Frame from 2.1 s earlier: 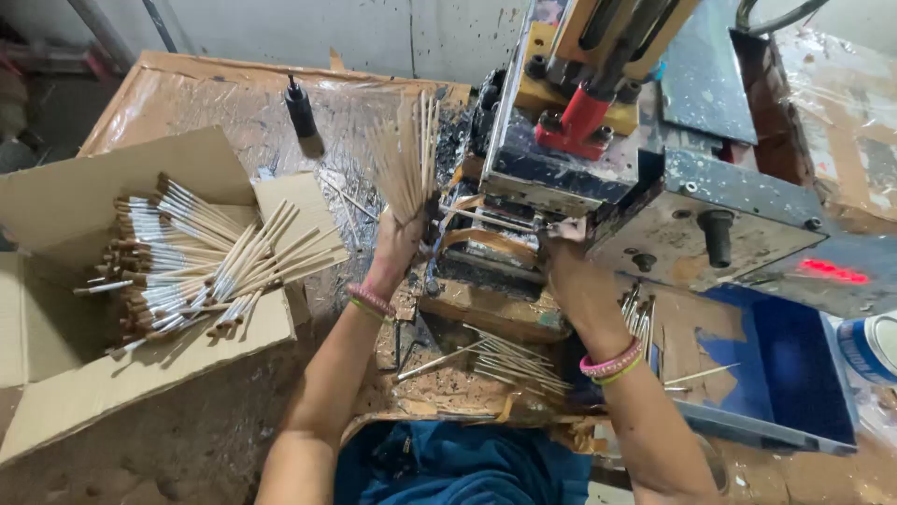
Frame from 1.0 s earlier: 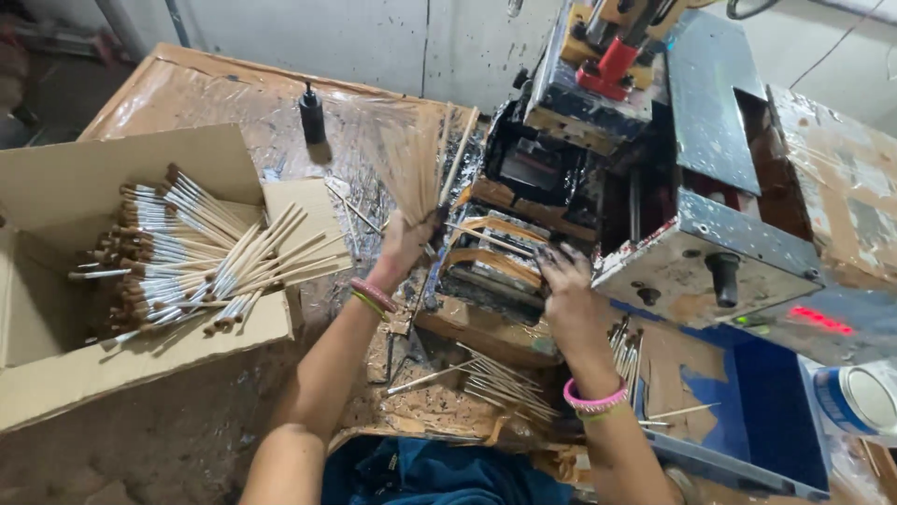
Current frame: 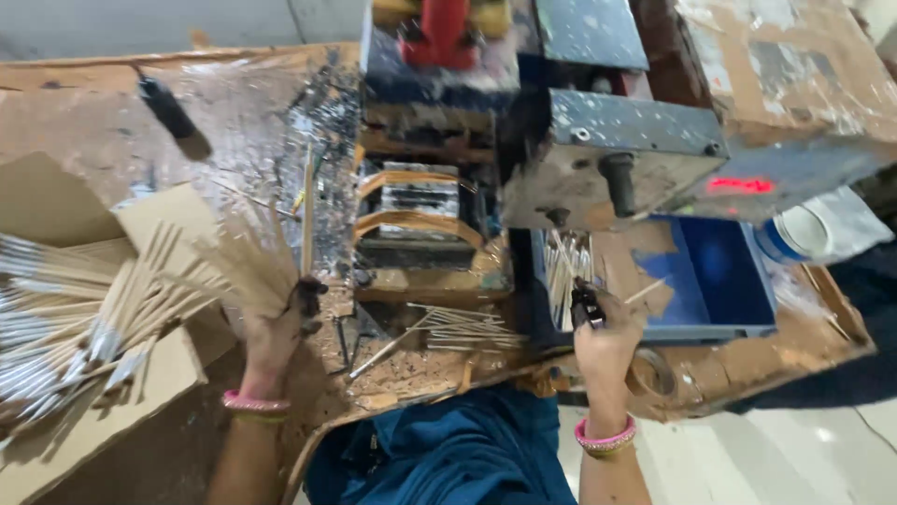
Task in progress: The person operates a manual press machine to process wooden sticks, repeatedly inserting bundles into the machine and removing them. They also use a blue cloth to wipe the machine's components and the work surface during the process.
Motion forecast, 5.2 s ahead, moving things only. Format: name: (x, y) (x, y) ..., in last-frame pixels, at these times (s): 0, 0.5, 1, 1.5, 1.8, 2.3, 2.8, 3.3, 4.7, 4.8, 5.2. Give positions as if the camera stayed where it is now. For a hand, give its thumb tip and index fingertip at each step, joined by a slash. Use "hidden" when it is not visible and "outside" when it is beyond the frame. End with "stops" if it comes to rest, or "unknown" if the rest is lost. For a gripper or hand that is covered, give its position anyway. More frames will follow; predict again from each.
bundle of wooden-handled brushes: (255, 264) (291, 242) (290, 156) (283, 161) (253, 245) (355, 265) (295, 143) (297, 162) (289, 148) (288, 146) (279, 218)
wooden-handled brush: hidden (414, 273) (405, 202) (397, 201) (471, 249) hidden hidden hidden hidden hidden hidden
wooden-handled brush: hidden hidden hidden hidden hidden (440, 288) (404, 196) (401, 200) hidden hidden hidden
wooden-handled brush: hidden hidden hidden hidden hidden hidden hidden hidden (407, 198) (405, 198) (466, 210)
left hand: (304, 292)/(309, 282) (324, 282)/(328, 272) (326, 194)/(332, 204) (325, 202)/(330, 195) (294, 267)/(279, 233) (361, 305)/(368, 265) (333, 191)/(335, 193) (330, 207)/(336, 200) (336, 187)/(339, 193) (335, 187)/(341, 190) (322, 242)/(324, 232)
right hand: (582, 305)/(588, 287) (479, 279)/(473, 258) (486, 249)/(456, 209) (457, 225)/(452, 205) (527, 295)/(523, 270) (500, 289)/(494, 274) (483, 239)/(463, 213) (472, 231)/(455, 204) (485, 240)/(460, 205) (482, 247)/(463, 207) (479, 245)/(460, 219)

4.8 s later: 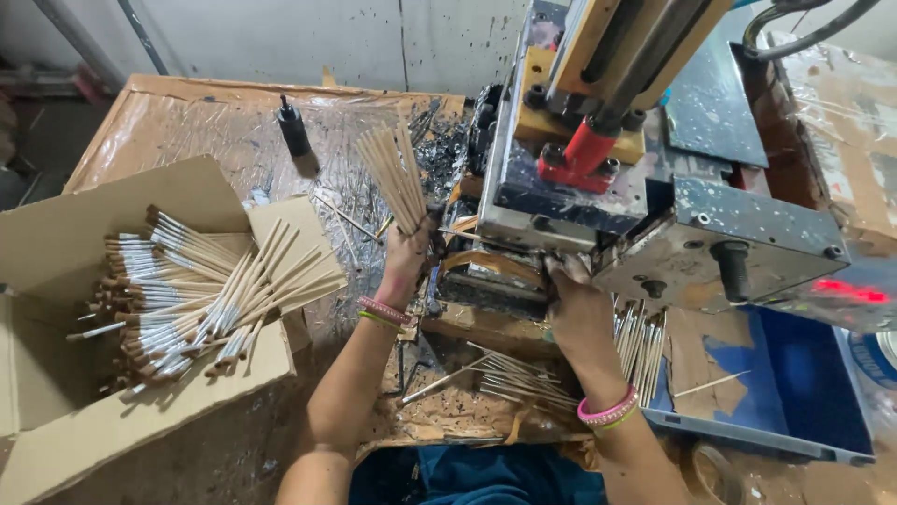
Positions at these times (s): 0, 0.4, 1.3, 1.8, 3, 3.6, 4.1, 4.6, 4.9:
bundle of wooden-handled brushes: (397, 180) (371, 239) (374, 184) (400, 184) (390, 213) (385, 274) (367, 229) (389, 194) (390, 187)
wooden-handled brush: (491, 241) (550, 263) hidden hidden hidden hidden hidden hidden hidden
wooden-handled brush: hidden hidden hidden hidden (516, 313) (513, 319) (492, 289) (502, 247) (505, 239)
left hand: (428, 221)/(431, 225) (402, 267)/(405, 259) (406, 229)/(409, 234) (430, 221)/(434, 220) (413, 264)/(417, 264) (410, 310)/(421, 310) (412, 261)/(409, 262) (436, 224)/(432, 222) (435, 219)/(432, 226)
right hand: (558, 299)/(546, 259) (556, 297)/(543, 269) (551, 296)/(524, 264) (563, 301)/(546, 259) (554, 311)/(547, 297) (591, 338)/(589, 325) (567, 324)/(569, 297) (567, 308)/(562, 260) (569, 299)/(567, 248)

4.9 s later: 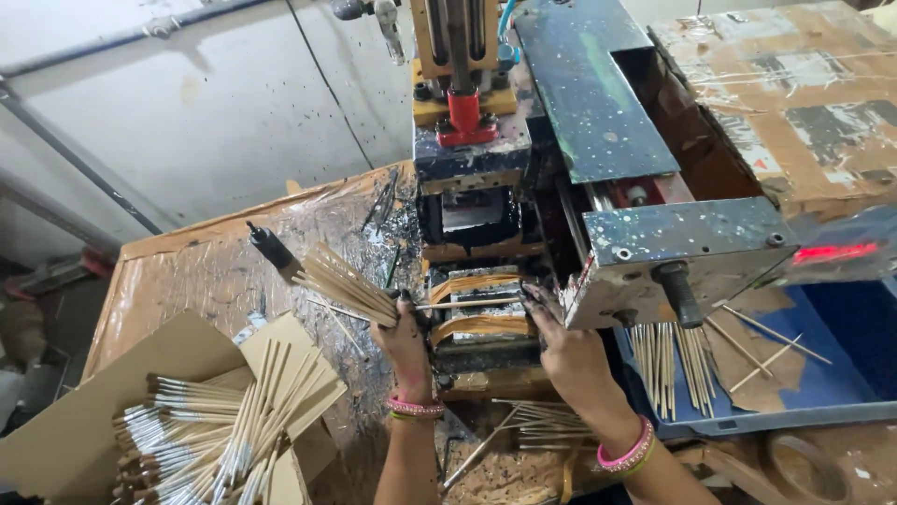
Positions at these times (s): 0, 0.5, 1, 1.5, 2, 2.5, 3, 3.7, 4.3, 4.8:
bundle of wooden-handled brushes: (350, 288) (353, 284) (340, 368) (375, 320) (362, 284) (358, 296) (497, 406) (371, 278) (370, 314) (513, 421)
wooden-handled brush: (474, 302) (468, 308) (652, 359) hidden hidden hidden hidden hidden hidden hidden
wooden-handled brush: hidden hidden hidden (487, 354) (473, 308) (471, 312) hidden hidden hidden hidden
wooden-handled brush: hidden hidden hidden hidden hidden hidden (542, 406) (475, 307) (466, 323) hidden
left hand: (403, 302)/(403, 309) (392, 303)/(396, 309) (383, 395)/(396, 396) (402, 355)/(408, 357) (407, 306)/(411, 315) (401, 315)/(406, 316) (491, 442)/(497, 424) (410, 303)/(412, 309) (408, 339)/(412, 335) (496, 449)/(505, 434)
right hand: (555, 342)/(533, 293) (548, 328)/(536, 303) (674, 407)/(671, 380) (556, 364)/(545, 343) (552, 343)/(530, 308) (538, 333)/(522, 313) (616, 423)/(616, 392) (561, 350)/(534, 309) (543, 349)/(527, 328) (608, 423)/(606, 392)

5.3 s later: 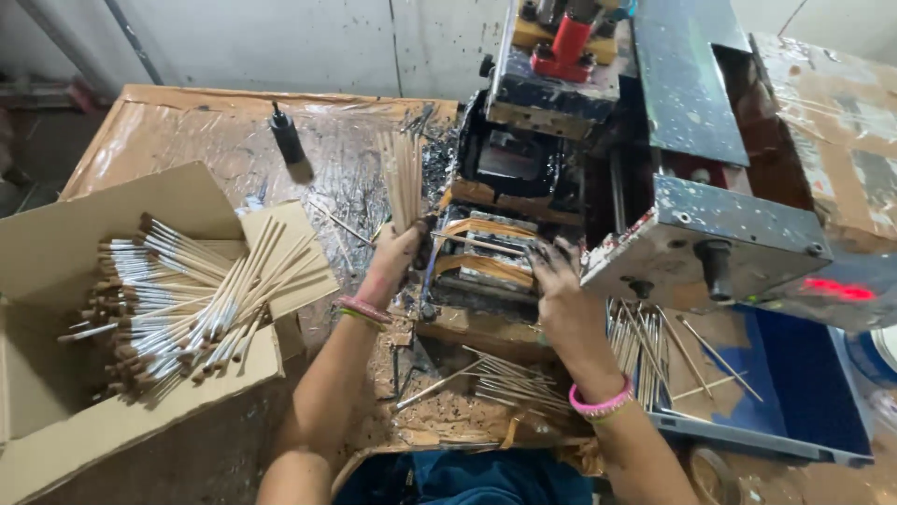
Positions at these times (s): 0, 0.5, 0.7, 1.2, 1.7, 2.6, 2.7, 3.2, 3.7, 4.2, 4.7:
bundle of wooden-handled brushes: (402, 182) (397, 187) (389, 198) (348, 327) (377, 199) (387, 215) (374, 248) (468, 337) (404, 190) (402, 189) (352, 315)
wooden-handled brush: hidden hidden hidden hidden (473, 257) (476, 248) (500, 280) hidden hidden hidden hidden
wooden-handled brush: hidden hidden hidden hidden hidden hidden hidden (535, 356) (482, 248) (483, 249) hidden
left hand: (424, 225)/(422, 238) (421, 224)/(420, 233) (419, 233)/(420, 244) (386, 344)/(381, 340) (398, 242)/(401, 244) (417, 246)/(422, 257) (400, 274)/(408, 271) (443, 366)/(449, 365) (418, 235)/(420, 235) (420, 230)/(422, 237) (374, 335)/(383, 324)
right hand: (552, 287)/(530, 254) (552, 301)/(537, 265) (542, 282)/(536, 262) (598, 385)/(614, 360) (543, 301)/(519, 268) (553, 285)/(541, 267) (567, 324)/(564, 300) (583, 361)/(576, 348) (549, 295)/(534, 259) (537, 279)/(538, 268) (614, 390)/(625, 361)

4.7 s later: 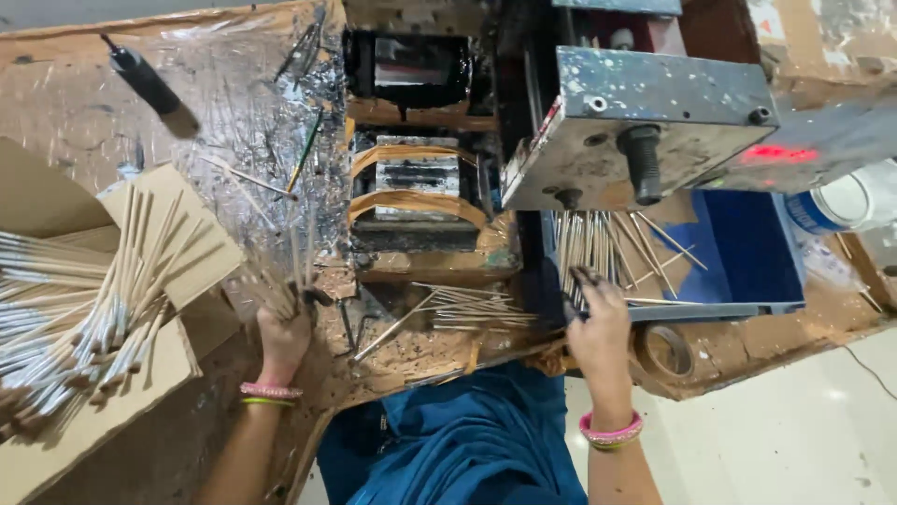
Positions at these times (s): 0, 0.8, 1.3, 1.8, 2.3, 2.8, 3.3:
bundle of wooden-handled brushes: (276, 281) (241, 142) (228, 162) (239, 155) (251, 148) (246, 144) (226, 222)
wooden-handled brush: hidden (376, 187) (371, 176) (372, 180) (373, 185) (379, 177) (438, 227)
left hand: (308, 296)/(315, 282) (298, 169)/(306, 191) (296, 172)/(303, 180) (518, 159)/(516, 174) (301, 177)/(309, 198) (302, 172)/(315, 185) (277, 237)/(284, 236)
right hand: (567, 299)/(574, 268) (466, 227)/(448, 191) (479, 219)/(450, 185) (453, 212)/(444, 181) (452, 243)/(426, 191) (462, 227)/(440, 180) (514, 271)/(511, 243)

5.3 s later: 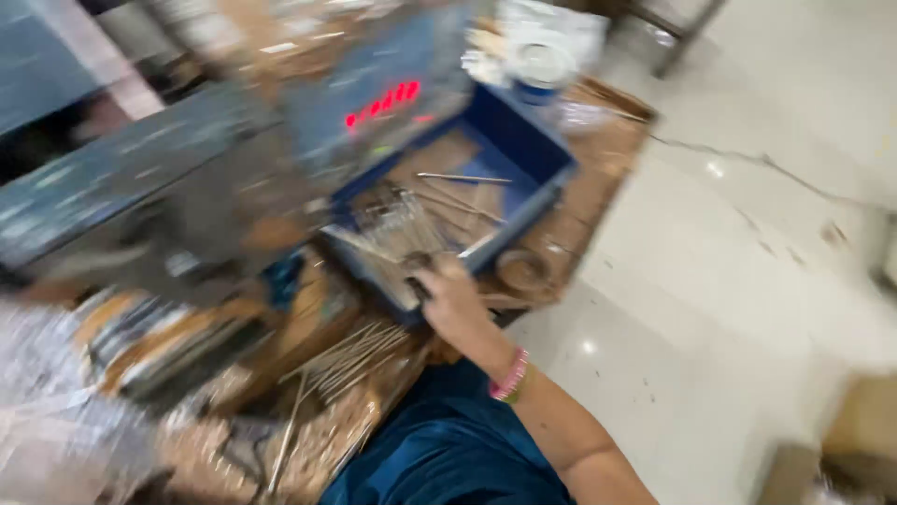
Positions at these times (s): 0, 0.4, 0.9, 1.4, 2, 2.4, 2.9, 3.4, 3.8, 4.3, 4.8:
bundle of wooden-handled brushes: hidden (230, 376) (103, 276) (90, 298) (341, 369) (37, 304) (97, 288) (98, 421) (346, 369) (104, 278) (98, 285)
wooden-handled brush: hidden (310, 351) (238, 267) (237, 269) hidden hidden hidden hidden hidden hidden hidden
wooden-handled brush: hidden hidden hidden hidden (378, 342) (197, 288) (236, 267) (408, 258) hidden hidden hidden
wooden-handled brush: hidden hidden hidden hidden hidden hidden hidden hidden (365, 352) (240, 268) (248, 270)
left hand: outside/(263, 477) (248, 406)/(252, 403) (176, 290)/(188, 308) (168, 311)/(187, 323) (324, 404)/(323, 387) (131, 314)/(150, 328) (168, 294)/(187, 308) (174, 416)/(176, 413) (336, 395)/(339, 380) (168, 301)/(177, 313) (168, 295)/(179, 308)
right hand: (427, 296)/(411, 271) (363, 324)/(352, 315) (336, 284)/(291, 251) (325, 263)/(313, 245) (411, 331)/(402, 310) (301, 277)/(250, 266) (334, 273)/(286, 246) (437, 294)/(423, 273) (402, 327)/(393, 309) (322, 262)/(269, 239) (317, 265)/(302, 248)

